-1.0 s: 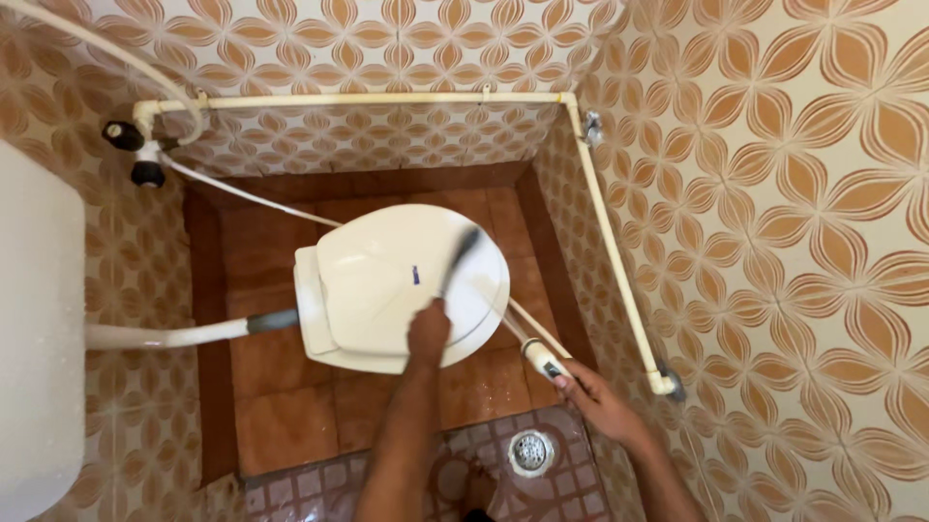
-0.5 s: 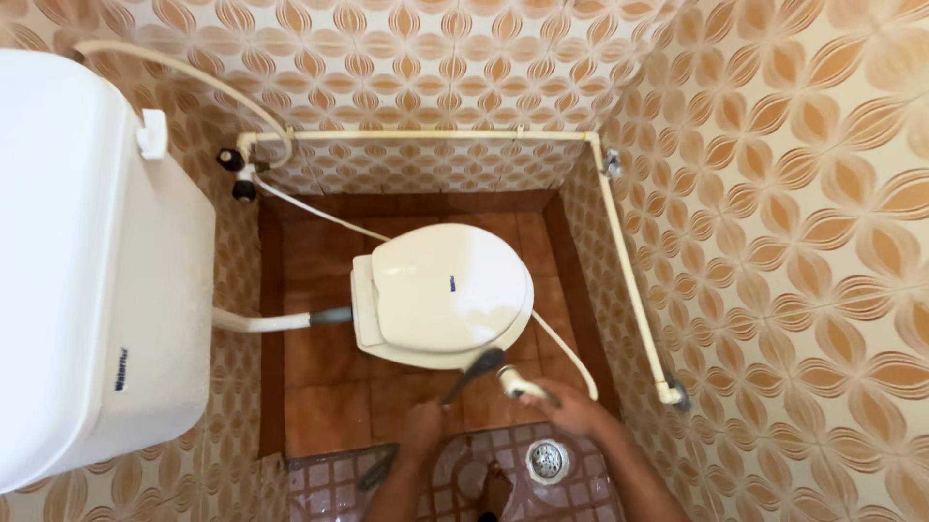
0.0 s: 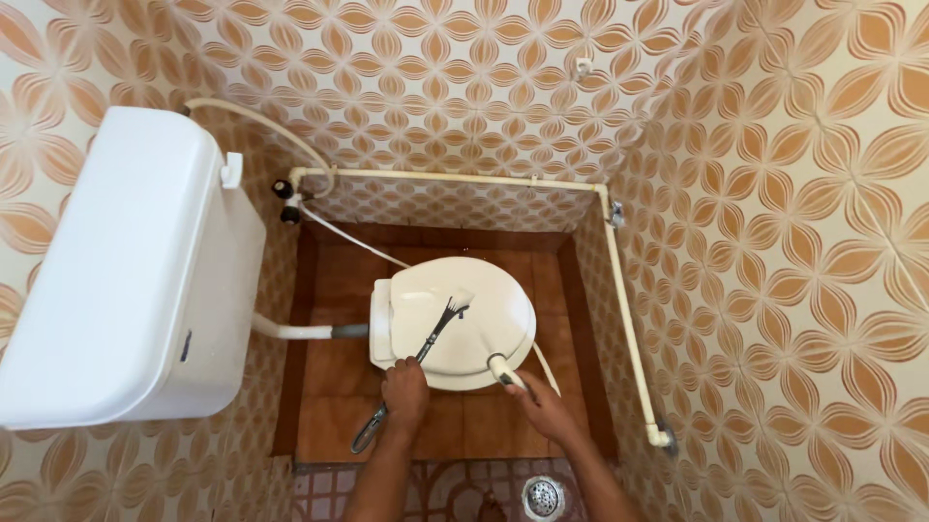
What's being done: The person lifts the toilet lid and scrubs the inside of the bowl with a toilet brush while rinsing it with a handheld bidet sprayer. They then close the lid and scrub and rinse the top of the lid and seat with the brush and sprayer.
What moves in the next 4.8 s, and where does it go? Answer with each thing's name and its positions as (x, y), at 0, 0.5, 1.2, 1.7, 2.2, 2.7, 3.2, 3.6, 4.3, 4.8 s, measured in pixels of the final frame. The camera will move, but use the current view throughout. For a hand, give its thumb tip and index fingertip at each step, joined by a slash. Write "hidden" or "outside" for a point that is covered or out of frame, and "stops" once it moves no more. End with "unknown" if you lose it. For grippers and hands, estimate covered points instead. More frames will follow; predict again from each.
black toilet brush with white bristles: (414, 365) (424, 362) (434, 334) (439, 333) (431, 341) (419, 347) (406, 353) (395, 326) (444, 387) (416, 367)
white handheld bidet sprayer with hose: (509, 376) (537, 346) (585, 318) (576, 318) (561, 328) (585, 314) (559, 321) (528, 297) (518, 353) (453, 352)
left hand: (414, 371)/(412, 364) (424, 363)/(423, 356) (436, 345)/(429, 333) (441, 344)/(434, 333) (434, 353)/(427, 339) (424, 355)/(418, 343) (409, 360)/(404, 344) (397, 334)/(394, 321) (448, 381)/(444, 390) (418, 367)/(418, 378)
right hand: (513, 390)/(512, 379) (542, 350)/(531, 354) (587, 321)/(571, 326) (580, 323)/(564, 324) (562, 332)/(546, 334) (580, 322)/(565, 335) (565, 318)/(550, 333) (538, 307)/(525, 315) (537, 380)/(531, 379) (471, 385)/(471, 378)

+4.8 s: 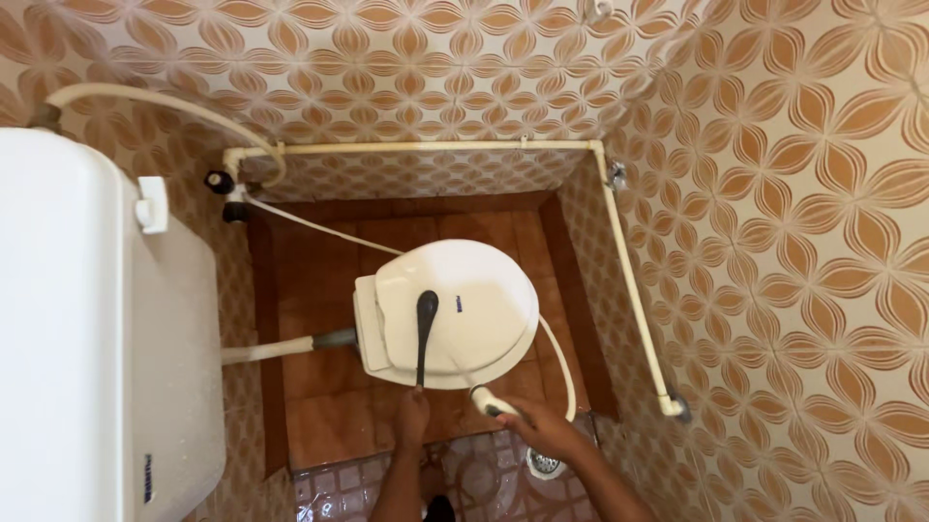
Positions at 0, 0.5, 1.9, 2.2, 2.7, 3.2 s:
black toilet brush with white bristles: (420, 380) (387, 368) (385, 238) (397, 248) (403, 265) (415, 168)
white handheld bidet sprayer with hose: (495, 406) (524, 379) outside outside outside outside
left hand: (422, 381)/(423, 391) (390, 359)/(392, 365) (394, 236)/(393, 237) (409, 241)/(407, 243) (413, 261)/(410, 261) (447, 202)/(438, 203)
right hand: (503, 419)/(497, 404) (529, 395)/(527, 379) outside outside (526, 144)/(531, 102) (439, 212)/(436, 187)

